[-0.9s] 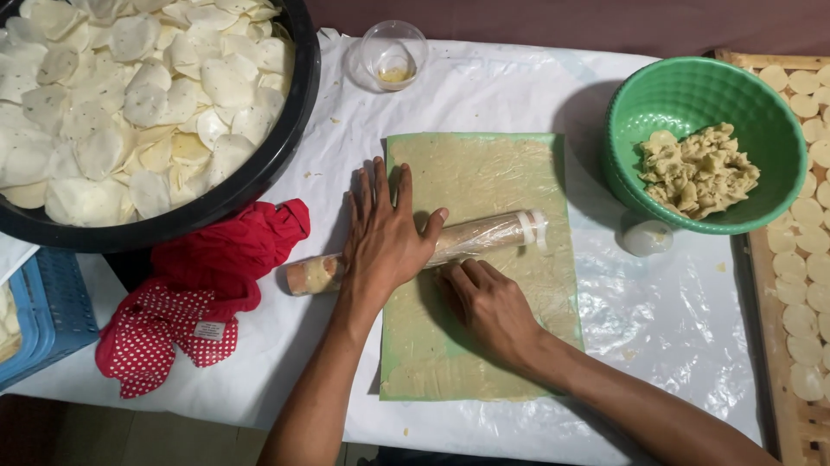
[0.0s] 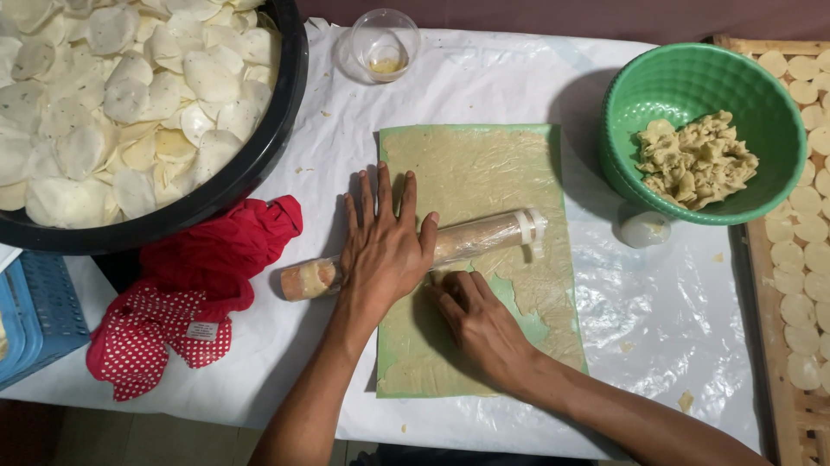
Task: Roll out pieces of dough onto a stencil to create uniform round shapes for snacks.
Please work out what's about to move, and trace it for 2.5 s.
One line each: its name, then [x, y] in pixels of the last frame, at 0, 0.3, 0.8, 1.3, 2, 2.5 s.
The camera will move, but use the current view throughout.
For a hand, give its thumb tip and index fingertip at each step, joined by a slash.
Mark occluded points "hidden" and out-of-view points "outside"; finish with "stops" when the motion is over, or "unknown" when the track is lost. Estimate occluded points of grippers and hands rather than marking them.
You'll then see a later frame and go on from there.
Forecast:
plastic-wrapped wooden rolling pin: [414, 254] [415, 254] [415, 256] [414, 270] [421, 270] [426, 324]
left hand: [433, 220]/[407, 174] [434, 223]/[410, 177] [435, 226]/[413, 183] [435, 244]/[413, 199] [447, 256]/[415, 215] [466, 358]/[431, 302]
right hand: [437, 317]/[429, 288] [453, 320]/[443, 278] [448, 319]/[443, 271] [480, 178]/[466, 173] [482, 196]/[458, 174] [486, 295]/[482, 260]

